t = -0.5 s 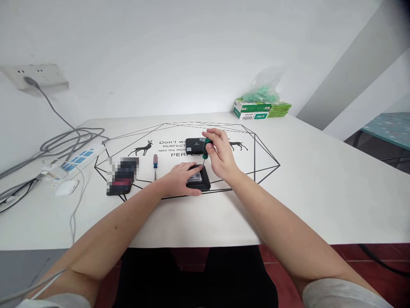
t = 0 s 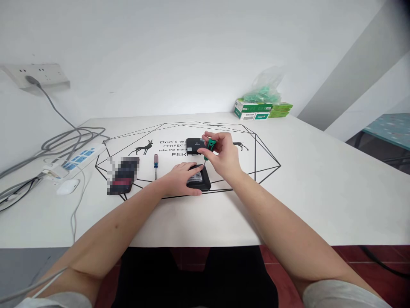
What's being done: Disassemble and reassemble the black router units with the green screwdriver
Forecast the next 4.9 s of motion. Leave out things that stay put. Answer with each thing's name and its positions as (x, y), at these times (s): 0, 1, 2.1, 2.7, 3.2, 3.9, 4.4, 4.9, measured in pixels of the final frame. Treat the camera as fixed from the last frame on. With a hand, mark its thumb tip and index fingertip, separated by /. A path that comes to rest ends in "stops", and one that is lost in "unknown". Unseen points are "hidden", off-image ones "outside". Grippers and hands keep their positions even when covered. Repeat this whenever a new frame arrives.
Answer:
left hand: (201, 194)/(202, 167) (201, 194)/(203, 168) (201, 193)/(203, 168) (202, 194)/(203, 168) (201, 194)/(203, 168) (202, 194)/(203, 168) (202, 194)/(202, 167) (194, 169)/(194, 172)
right hand: (197, 150)/(209, 140) (201, 149)/(205, 140) (207, 148)/(204, 133) (202, 149)/(203, 135) (200, 150)/(200, 135) (203, 149)/(203, 134) (205, 148)/(207, 132) (208, 143)/(216, 129)

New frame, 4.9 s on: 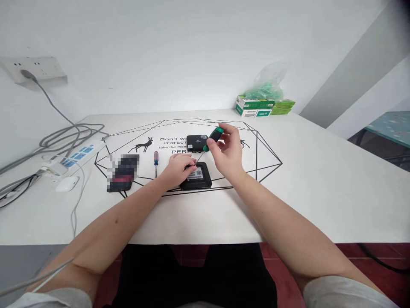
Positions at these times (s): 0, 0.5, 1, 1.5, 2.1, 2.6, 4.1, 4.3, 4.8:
green and black screwdriver: (210, 143) (209, 144) (210, 143) (207, 145) stops
black router unit with green circuit board: (195, 176) (195, 176) (196, 177) (212, 180) stops
black router bottom cover with label: (195, 174) (195, 174) (195, 173) (211, 176) stops
left hand: (195, 167)/(195, 170) (169, 159)/(172, 161) (186, 194)/(186, 164) (204, 199)/(200, 162) stops
right hand: (209, 140)/(217, 125) (207, 143)/(213, 128) (208, 141)/(214, 127) (205, 145)/(208, 131) (199, 145)/(204, 133) (209, 140)/(200, 135) (209, 143)/(204, 132) (199, 146)/(204, 134) (199, 147)/(204, 133)

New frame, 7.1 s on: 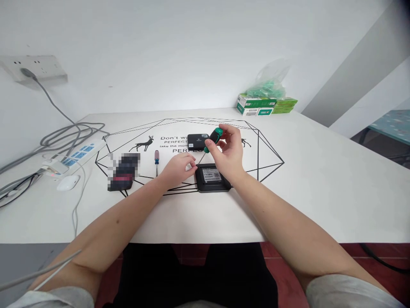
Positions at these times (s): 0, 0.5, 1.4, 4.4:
green and black screwdriver: (211, 143) (210, 143) (212, 149) (202, 156)
left hand: (194, 166)/(193, 169) (169, 158)/(171, 160) (203, 197)/(205, 166) (203, 188)/(209, 168)
right hand: (206, 141)/(217, 127) (205, 142)/(214, 129) (208, 146)/(213, 132) (207, 148)/(198, 138)

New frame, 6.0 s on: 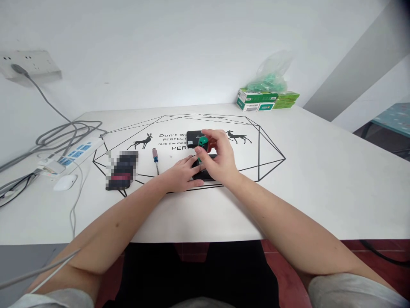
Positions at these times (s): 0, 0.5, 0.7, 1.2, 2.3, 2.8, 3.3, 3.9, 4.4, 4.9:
green and black screwdriver: (201, 151) (204, 149) (207, 146) (211, 142) (234, 158) stops
small red and blue screwdriver: (156, 159) (156, 159) (156, 159) (156, 159) (156, 161) (163, 145) (167, 144) (171, 145) stops
black router unit with green circuit board: (206, 169) (206, 169) (206, 169) (206, 169) (206, 169) (197, 170) (196, 170) (196, 170) (196, 170) (191, 168)
black router bottom cover with label: (206, 167) (206, 167) (206, 167) (206, 167) (206, 167) (197, 168) (196, 167) (196, 167) (196, 167) (191, 165)
right hand: (197, 148)/(199, 133) (201, 145)/(204, 133) (204, 143)/(209, 130) (212, 136)/(222, 120) (224, 149)/(226, 143) (196, 186)/(188, 159) (192, 185)/(185, 159) (192, 185)/(185, 159) (192, 185)/(185, 159) (186, 183)/(183, 155)

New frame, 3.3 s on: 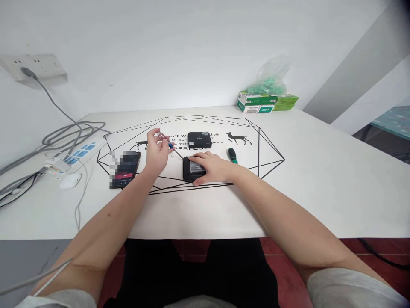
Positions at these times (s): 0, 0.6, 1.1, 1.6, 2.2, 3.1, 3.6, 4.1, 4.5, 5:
small red and blue screwdriver: (170, 145) (173, 145) (174, 145) (173, 147) (163, 146) (170, 149) (164, 152) (165, 151) (168, 151) (170, 152)
left hand: (167, 140)/(160, 131) (171, 142)/(168, 131) (175, 144)/(170, 128) (175, 143)/(168, 129) (163, 144)/(150, 134) (172, 145)/(161, 132) (164, 148)/(153, 142) (168, 147)/(156, 140) (172, 147)/(160, 139) (174, 148)/(163, 140)

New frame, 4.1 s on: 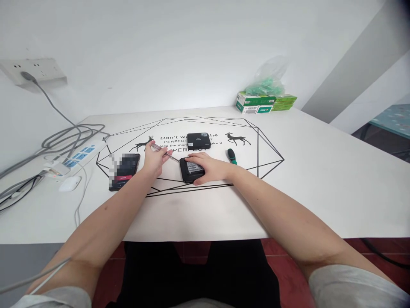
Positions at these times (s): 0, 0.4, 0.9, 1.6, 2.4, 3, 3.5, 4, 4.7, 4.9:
black router bottom cover with label: (194, 168) (194, 168) (194, 168) (194, 168) (194, 167) (194, 167) (193, 168) (197, 165) (205, 158) (208, 176)
left hand: (167, 149)/(155, 141) (171, 149)/(160, 140) (173, 150)/(162, 142) (175, 151)/(164, 142) (171, 148)/(159, 140) (168, 151)/(161, 140) (167, 154)/(162, 144) (196, 186)/(193, 150) (194, 182)/(195, 156) (192, 178)/(193, 161)
right hand: (195, 185)/(184, 160) (197, 186)/(184, 160) (196, 186)/(184, 160) (197, 186)/(184, 160) (196, 186)/(184, 160) (191, 187)/(183, 159) (186, 183)/(177, 162) (192, 181)/(188, 163) (197, 165)/(188, 152) (200, 170)/(189, 161)

